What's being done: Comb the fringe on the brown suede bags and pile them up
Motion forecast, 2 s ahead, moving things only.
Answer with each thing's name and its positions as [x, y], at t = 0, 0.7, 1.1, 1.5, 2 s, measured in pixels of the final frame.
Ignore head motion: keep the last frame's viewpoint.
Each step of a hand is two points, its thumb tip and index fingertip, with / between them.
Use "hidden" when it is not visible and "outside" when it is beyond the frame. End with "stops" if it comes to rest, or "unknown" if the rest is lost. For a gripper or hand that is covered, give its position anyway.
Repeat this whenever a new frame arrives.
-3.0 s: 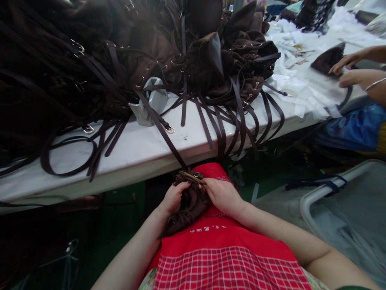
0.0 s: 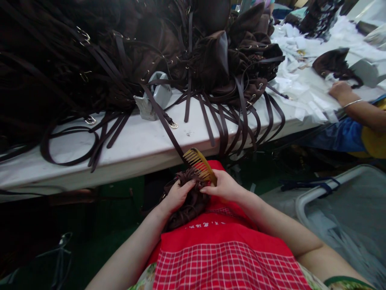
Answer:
yellow wide-tooth comb: [202, 166] [207, 166] [218, 163] [214, 156] [198, 170]
left hand: [198, 180]/[200, 178] [206, 193]/[205, 181] [202, 186]/[201, 176] [203, 186]/[201, 178] [204, 189]/[201, 181]
right hand: [201, 192]/[201, 181] [201, 188]/[205, 182] [218, 183]/[215, 174] [213, 170]/[214, 174] [209, 176]/[208, 174]

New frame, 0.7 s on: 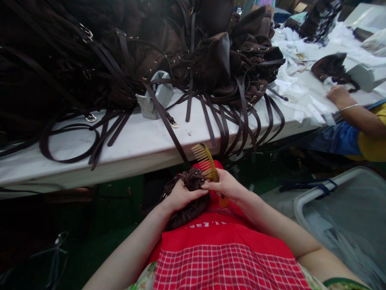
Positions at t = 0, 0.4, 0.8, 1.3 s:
yellow wide-tooth comb: [209, 165] [220, 163] [216, 156] [199, 169]
right hand: [203, 187]/[207, 181] [220, 182]/[216, 174] [215, 170]/[215, 174] [210, 175]/[209, 174]

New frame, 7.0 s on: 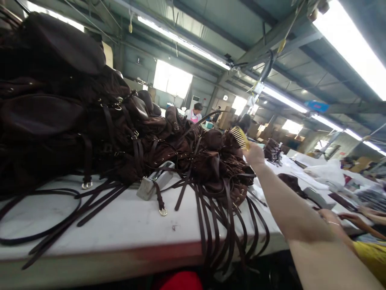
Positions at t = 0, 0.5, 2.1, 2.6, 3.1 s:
yellow wide-tooth comb: [240, 139] [208, 201] [185, 215] [198, 204] [219, 191]
right hand: [243, 147]/[243, 145] [212, 207]/[210, 210] [187, 214]/[184, 204] [209, 208]/[207, 205] [224, 198]/[222, 194]

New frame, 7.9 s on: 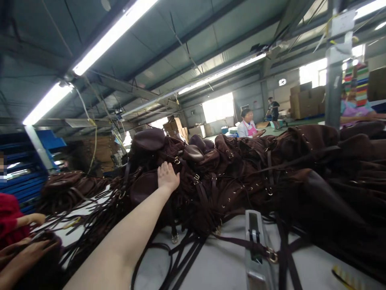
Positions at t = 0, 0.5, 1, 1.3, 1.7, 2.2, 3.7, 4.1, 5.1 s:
yellow wide-tooth comb: [349, 279] [365, 289] outside outside outside hidden hidden hidden hidden
brown suede fringed bag: [148, 190] [148, 196] outside outside outside hidden hidden hidden hidden
left hand: [178, 173]/[170, 164] [163, 200]/[157, 195] outside outside unknown

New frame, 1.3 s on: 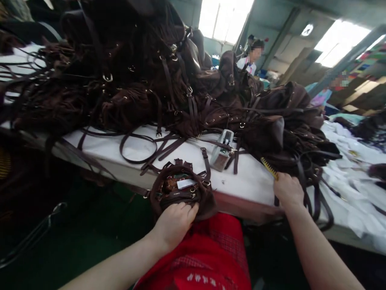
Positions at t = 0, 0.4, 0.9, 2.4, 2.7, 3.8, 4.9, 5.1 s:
yellow wide-tooth comb: [271, 169] [226, 204] [231, 216] [192, 275] outside [195, 231] [235, 203] [186, 249]
brown suede fringed bag: [182, 195] [184, 209] [197, 223] [195, 240] [194, 224] [187, 245] [200, 253] [193, 251]
left hand: [191, 218]/[198, 206] [193, 237]/[201, 222] [201, 240]/[195, 213] [195, 238]/[200, 245] [179, 227]/[180, 215] [191, 255]/[193, 237] [182, 261]/[198, 235] [180, 264]/[196, 235]
right hand: [276, 178]/[274, 174] [220, 215]/[215, 209] [219, 243]/[213, 225] [210, 279]/[194, 262] outside/[185, 277] [203, 242]/[199, 237] [225, 232]/[216, 216] [202, 265]/[188, 234]

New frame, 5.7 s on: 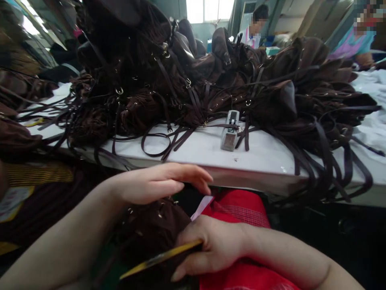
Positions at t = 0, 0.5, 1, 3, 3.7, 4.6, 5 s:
yellow wide-tooth comb: [162, 259] [222, 174] [222, 182] [214, 196] [228, 181] [205, 200] hidden
brown suede fringed bag: [154, 240] [202, 231] [199, 223] [195, 225] [197, 226] [191, 230] [198, 232]
left hand: [185, 187]/[205, 180] [228, 217]/[233, 224] [216, 204]/[214, 208] unknown
right hand: [182, 285]/[178, 278] [221, 201]/[222, 202] [233, 189]/[230, 191] [216, 226]/[208, 207] [232, 207]/[232, 209] [213, 207]/[215, 209] unknown

